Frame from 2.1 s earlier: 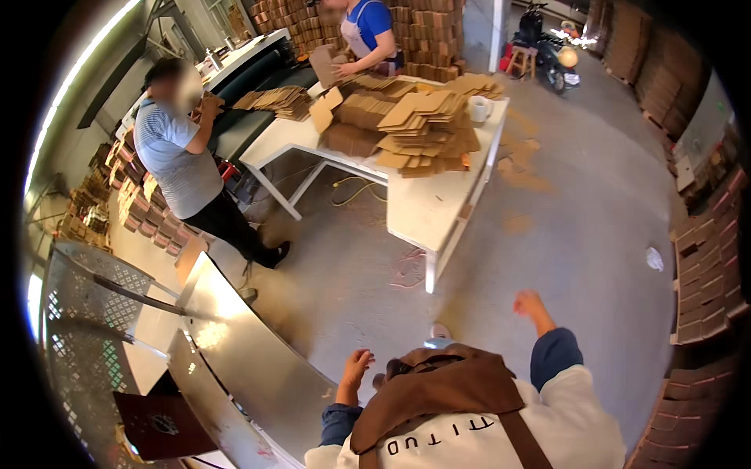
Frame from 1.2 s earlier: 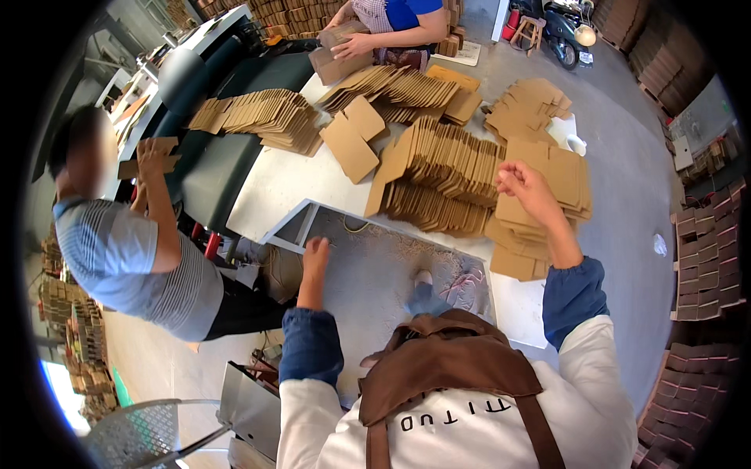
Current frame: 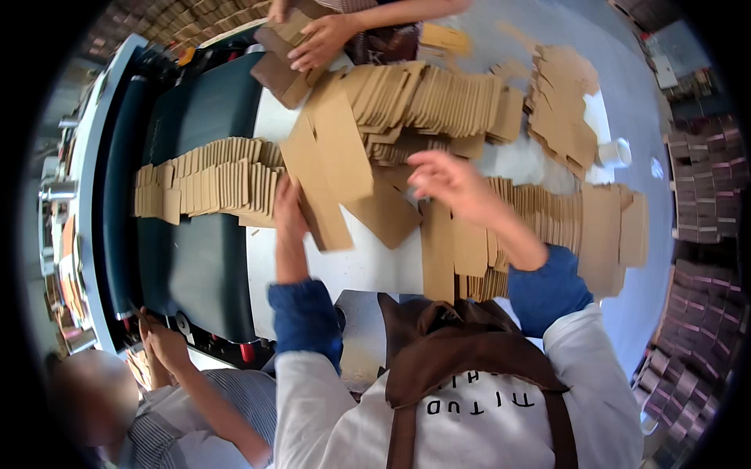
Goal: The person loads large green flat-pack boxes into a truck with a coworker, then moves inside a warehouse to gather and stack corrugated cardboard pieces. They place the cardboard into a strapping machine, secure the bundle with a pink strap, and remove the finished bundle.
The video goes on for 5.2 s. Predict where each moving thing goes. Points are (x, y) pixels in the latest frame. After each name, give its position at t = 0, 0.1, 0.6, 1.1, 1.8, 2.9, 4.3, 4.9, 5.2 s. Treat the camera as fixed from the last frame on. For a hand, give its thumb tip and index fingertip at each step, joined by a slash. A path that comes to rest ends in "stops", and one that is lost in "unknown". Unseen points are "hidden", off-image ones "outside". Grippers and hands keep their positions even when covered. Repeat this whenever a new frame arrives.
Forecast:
stack of folded brown cardboard blanks: (499, 240) (499, 240) (505, 235) (498, 234) (537, 233) (516, 227) (500, 227) (486, 231) (481, 231)
single flat brown cardboard blank: (326, 162) (326, 130) (474, 235) hidden hidden hidden hidden hidden hidden
loose pile of flat cardboard sheets: (613, 234) (613, 234) (613, 234) (613, 234) (613, 234) (586, 228) (566, 205) stops
left hand: (296, 177)/(299, 168) (286, 144)/(284, 139) (433, 235)/(425, 212) (435, 226)/(424, 206) (543, 264)/(556, 232) (560, 238)/(570, 216) (500, 202)/(504, 169) (437, 292)/(431, 219) (442, 282)/(431, 213)
right hand: (425, 180)/(417, 164) (493, 168)/(486, 152) (558, 282)/(562, 277) (549, 262)/(557, 260) (609, 247)/(630, 236) (595, 226)/(603, 207) (542, 232)/(542, 221) (546, 221)/(535, 219) (540, 224)/(536, 221)

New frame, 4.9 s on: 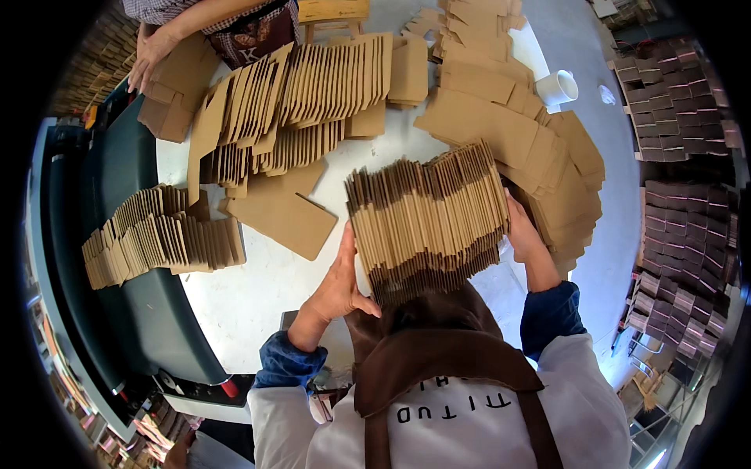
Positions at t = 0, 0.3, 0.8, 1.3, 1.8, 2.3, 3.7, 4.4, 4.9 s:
stack of folded brown cardboard blanks: (428, 223) (422, 223) (439, 215) (382, 252) (377, 448) (400, 435) (416, 445) (400, 460) (398, 463)
left hand: (378, 321)/(351, 224) (385, 300)/(350, 216) (416, 285)/(383, 219) (433, 346)/(334, 359) (438, 449)/(409, 455) (432, 421)/(426, 428) (435, 465)/(444, 453) (385, 458)/(407, 467) (391, 462)/(404, 468)
right hand: (509, 189)/(494, 186) (502, 194)/(496, 186) (501, 191)/(490, 180) (420, 153)/(404, 155) (333, 443)/(327, 430) (363, 450)/(360, 442) (386, 446)/(391, 428) (368, 453)/(368, 445) outside

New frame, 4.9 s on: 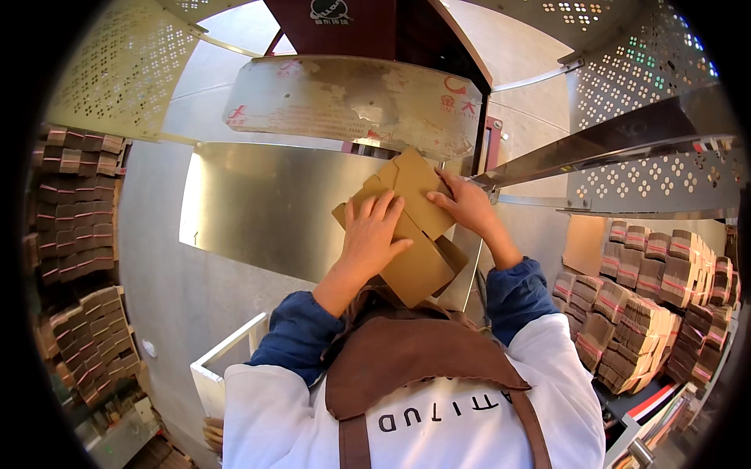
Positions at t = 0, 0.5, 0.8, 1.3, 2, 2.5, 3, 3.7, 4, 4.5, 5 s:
stack of folded brown cardboard blanks: (401, 225) (390, 228) (389, 221) (401, 227) (399, 230) (389, 234) (330, 272) (336, 247) (325, 256) (332, 247) (336, 242)
left hand: (412, 243)/(399, 198) (414, 255)/(408, 212) (407, 262)/(411, 232) (393, 260)/(399, 238) (402, 253)/(402, 210) (411, 263)/(374, 214) (309, 309)/(305, 269) (296, 285)/(290, 232) (287, 289)/(291, 255) (300, 277)/(303, 246) (301, 277)/(305, 247)
right hand: (432, 195)/(440, 168) (348, 86)/(356, 80) (370, 73)/(368, 77) (365, 68)/(363, 71) (435, 181)/(434, 197) (419, 193)/(426, 207) (379, 274)/(396, 261) (389, 238)/(403, 234) (370, 244)/(394, 226) (360, 224)/(399, 197) (360, 249)/(405, 215)

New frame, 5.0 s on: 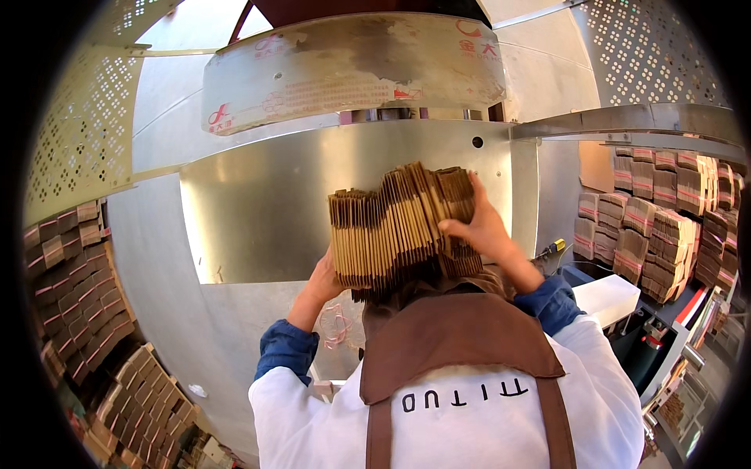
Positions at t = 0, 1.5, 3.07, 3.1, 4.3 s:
stack of folded brown cardboard blanks: (402, 229) (445, 223) (492, 134) (489, 135) (464, 149)
left hand: (366, 279)/(361, 243) (394, 200)/(389, 208) (452, 182)/(423, 140) (451, 183)/(423, 141) (429, 185)/(413, 152)
right hand: (443, 230)/(475, 179) (499, 166)/(488, 193) (486, 130)/(489, 97) (508, 140)/(513, 118) (515, 173)/(509, 158)

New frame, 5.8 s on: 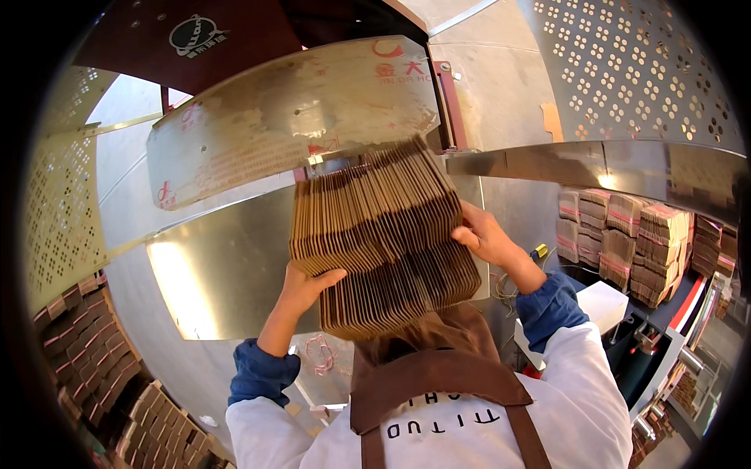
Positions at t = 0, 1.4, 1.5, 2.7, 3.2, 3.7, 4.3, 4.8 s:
stack of folded brown cardboard blanks: (381, 234) (392, 189) (390, 180) (380, 150) (382, 148) (387, 152) (389, 151) (396, 146)
left hand: (343, 271)/(335, 251) (381, 220)/(360, 199) (382, 213)/(349, 185) (385, 195)/(343, 164) (385, 193)/(347, 163) (388, 190)/(350, 157) stops
right hand: (450, 234)/(446, 199) (444, 224)/(459, 209) (448, 218)/(461, 202) (447, 203)/(467, 178) (445, 204)/(465, 179) (445, 202)/(465, 177) (444, 203)/(461, 181) (441, 203)/(459, 188)

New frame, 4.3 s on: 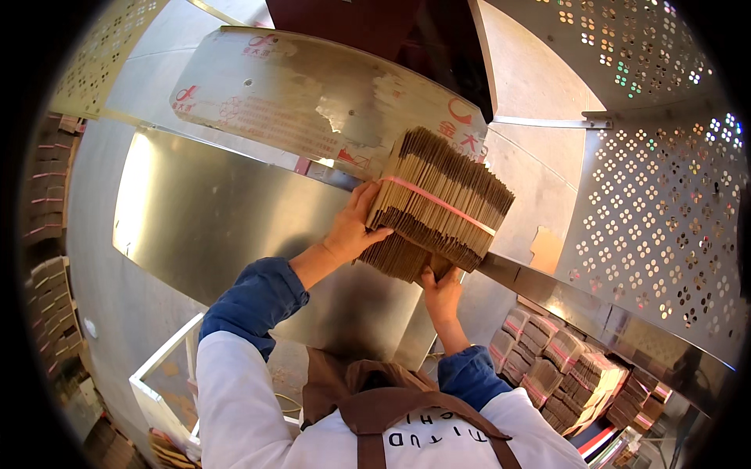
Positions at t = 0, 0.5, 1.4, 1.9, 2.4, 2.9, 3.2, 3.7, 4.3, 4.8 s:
stack of folded brown cardboard blanks: (437, 205) (446, 205) (395, 332) (377, 372) (171, 399) (131, 279) (132, 298) (124, 414) hidden hidden
left hand: (393, 232)/(376, 181) (389, 229)/(374, 179) (342, 328)/(322, 262) (323, 293)/(319, 277) (225, 332)/(186, 257) (164, 262)/(144, 231) (162, 302)/(147, 290) outside outside outside
right hand: (427, 270)/(452, 258) (425, 268)/(447, 263) (409, 341)/(450, 293) (410, 289)/(404, 278) (305, 323)/(320, 234) (230, 208)/(240, 179) (191, 177)/(206, 148) (177, 439)/(171, 436) outside outside

